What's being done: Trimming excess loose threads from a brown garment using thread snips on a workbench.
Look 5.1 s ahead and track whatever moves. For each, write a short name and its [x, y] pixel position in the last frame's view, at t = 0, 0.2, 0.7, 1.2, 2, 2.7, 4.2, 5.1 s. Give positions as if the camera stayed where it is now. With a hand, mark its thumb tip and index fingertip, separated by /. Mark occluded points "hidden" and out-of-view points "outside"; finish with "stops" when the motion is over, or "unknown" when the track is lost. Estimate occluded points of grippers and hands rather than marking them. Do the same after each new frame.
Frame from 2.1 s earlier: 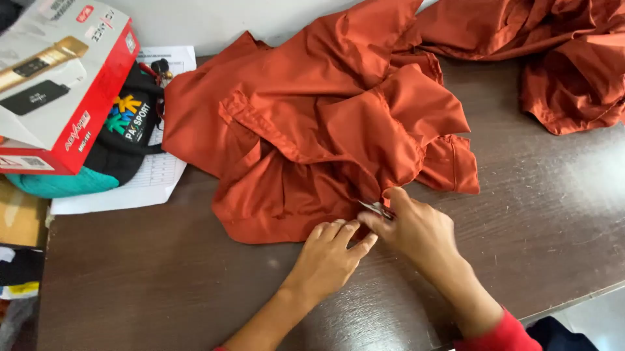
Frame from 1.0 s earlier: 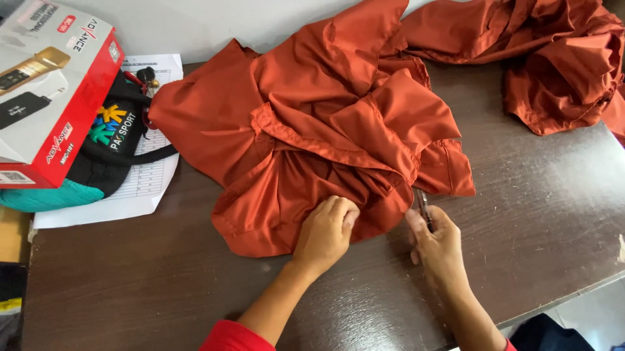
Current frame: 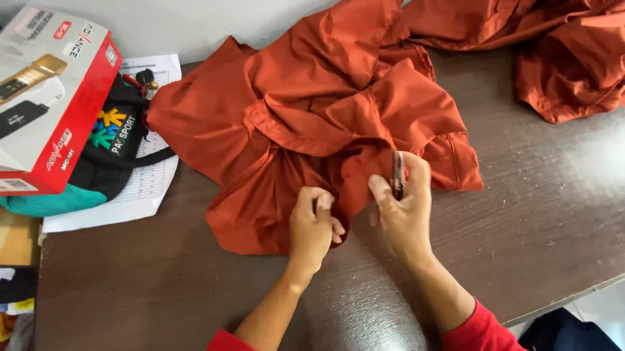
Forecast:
metal thread snips: [398, 175] [405, 202] [387, 228] [393, 223] [421, 196] [400, 222] [390, 222] [358, 249]
left hand: [324, 197]/[332, 198] [334, 200]/[342, 201] [349, 220]/[355, 214] [350, 219]/[357, 210] [331, 330]/[335, 317] [370, 212]/[370, 209] [366, 204]/[364, 212] [363, 296]/[371, 283]
right hand: [375, 174]/[396, 151] [398, 201]/[402, 185] [379, 236]/[389, 220] [384, 226]/[387, 219] [403, 196]/[419, 215] [395, 224]/[399, 219] [387, 228]/[406, 239] [351, 257]/[348, 244]

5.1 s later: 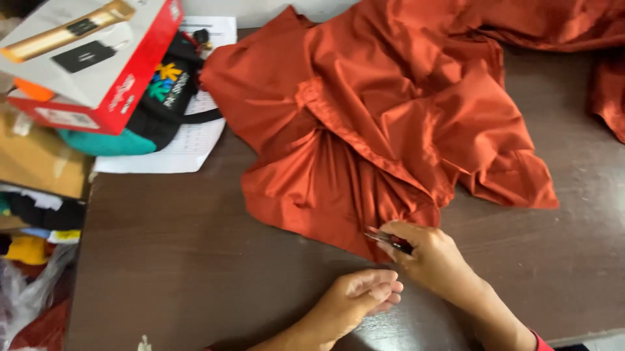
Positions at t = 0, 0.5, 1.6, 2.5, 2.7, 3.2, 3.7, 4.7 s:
rust-brown shirt: [376, 117] [376, 115] [359, 101] stops
metal thread snips: [391, 240] [387, 217] [334, 181] [332, 216] [317, 238] [351, 189] [343, 193] [336, 187]
left hand: [389, 287]/[397, 277] [294, 206]/[291, 220] [300, 189]/[307, 177] [290, 181]/[279, 209] [289, 179]/[278, 211] [285, 179]/[293, 189] [295, 183]/[289, 209] [315, 194]/[321, 185]
right hand: [382, 247]/[380, 233] [384, 224]/[392, 212] [317, 183]/[318, 181] [324, 217]/[324, 208] [310, 244]/[322, 238] [344, 196]/[350, 183] [334, 199]/[340, 184] [318, 188]/[314, 188]

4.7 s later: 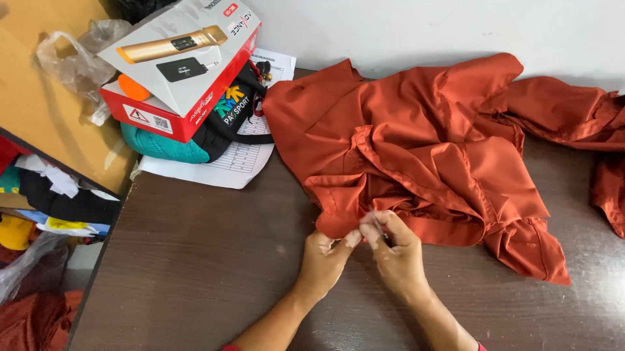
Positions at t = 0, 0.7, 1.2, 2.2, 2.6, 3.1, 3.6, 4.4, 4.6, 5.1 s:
rust-brown shirt: [415, 153] [419, 156] [422, 158] [435, 167] [442, 162] [430, 159] [428, 158] [418, 156] [414, 158] [420, 162]
metal thread snips: [382, 229] [395, 239] [406, 221] [456, 216] [451, 225] [434, 238] [433, 241] [385, 339] outside [406, 231]
left hand: [363, 233]/[368, 225] [333, 216]/[333, 233] [327, 222]/[338, 205] [394, 284]/[400, 270] [392, 232]/[385, 252] [387, 222]/[375, 249] [375, 217]/[380, 239] [340, 199]/[336, 219] [323, 203]/[349, 200] [332, 221]/[335, 211]
right hand: [364, 227]/[360, 226] [375, 235]/[370, 231] [396, 219]/[392, 224] [446, 216]/[428, 223] [431, 229]/[421, 228] [418, 234]/[418, 243] [418, 245]/[424, 235] [353, 303]/[349, 272] [351, 319]/[339, 286] [385, 220]/[383, 213]

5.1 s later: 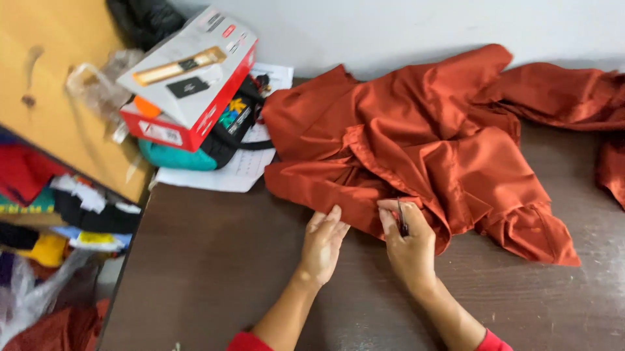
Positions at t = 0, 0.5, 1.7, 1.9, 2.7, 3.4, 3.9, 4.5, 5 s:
metal thread snips: [401, 218] [388, 229] [398, 231] [397, 230] [398, 229] [416, 254] [395, 232] [399, 234] [408, 238]
left hand: [335, 217]/[338, 208] [355, 222]/[357, 210] [337, 208]/[356, 200] [338, 208]/[358, 199] [338, 212]/[352, 197] [358, 217]/[345, 238] [367, 221]/[357, 238] [371, 229]/[369, 237] [385, 240]/[391, 233]
right hand: [381, 209]/[378, 202] [388, 217]/[383, 212] [389, 231]/[401, 225] [389, 232]/[400, 233] [391, 229]/[402, 231] [389, 246]/[391, 253] [385, 237]/[395, 236] [390, 235]/[393, 230] [389, 235]/[395, 240]

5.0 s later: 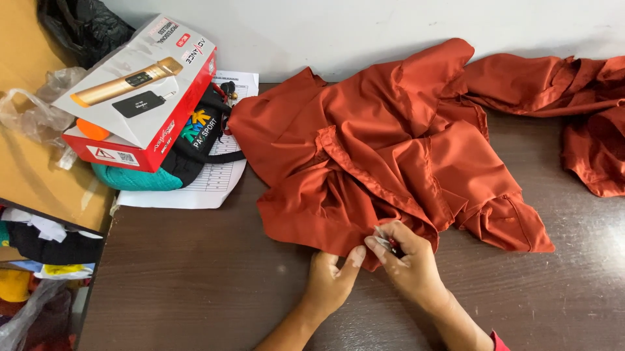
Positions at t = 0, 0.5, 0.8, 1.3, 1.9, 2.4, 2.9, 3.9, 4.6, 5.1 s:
metal thread snips: [388, 243] [394, 245] [387, 259] [386, 253] [395, 234] [376, 246] [383, 251] [382, 275] [380, 307] [487, 274]
left hand: [364, 249]/[370, 241] [350, 242]/[360, 246] [324, 228]/[325, 221] [354, 243]/[354, 250] [343, 235]/[330, 253] [354, 243]/[348, 260] [364, 250]/[366, 249] [339, 242]/[341, 255] [227, 205]/[224, 202] [403, 281]/[377, 240]
right hand: [369, 241]/[375, 245] [372, 240]/[371, 249] [360, 260]/[360, 271] [367, 243]/[366, 245] [386, 243]/[390, 222] [371, 251]/[380, 248] [366, 260]/[369, 242] [363, 293]/[361, 283] [372, 311]/[366, 302] [479, 270]/[482, 246]

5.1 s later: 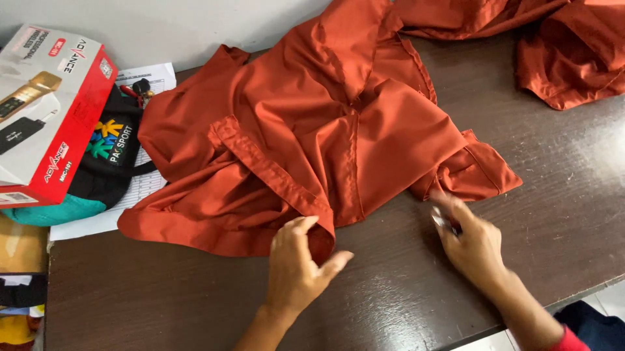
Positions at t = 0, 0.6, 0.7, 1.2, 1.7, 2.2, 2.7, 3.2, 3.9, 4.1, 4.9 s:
rust-brown shirt: [308, 137] [310, 155] [310, 155] [307, 155] [303, 159] [296, 161] [300, 160] [301, 157] [303, 157] [304, 158] [314, 151]
metal thread snips: [444, 222] [515, 154] [528, 160] [350, 226] [357, 238] [346, 261] [345, 259] [372, 212] [363, 237] [370, 227] [351, 252]
left hand: [349, 254]/[313, 219] [190, 226]/[179, 219] [183, 236]/[161, 225] [329, 261]/[326, 250] [318, 257]/[319, 255] [312, 260]/[316, 256] [314, 263]/[315, 260] outside [286, 295]/[282, 283] [299, 246]/[299, 244] [299, 270]/[300, 255]
right hand: [436, 220]/[436, 195] [519, 164]/[510, 142] [532, 169]/[539, 128] [333, 227]/[330, 226] [345, 249]/[344, 235] [343, 269]/[346, 254] [344, 268]/[347, 250] [363, 221]/[365, 211] [357, 237]/[349, 224] [359, 230]/[361, 225] [343, 261]/[340, 230]

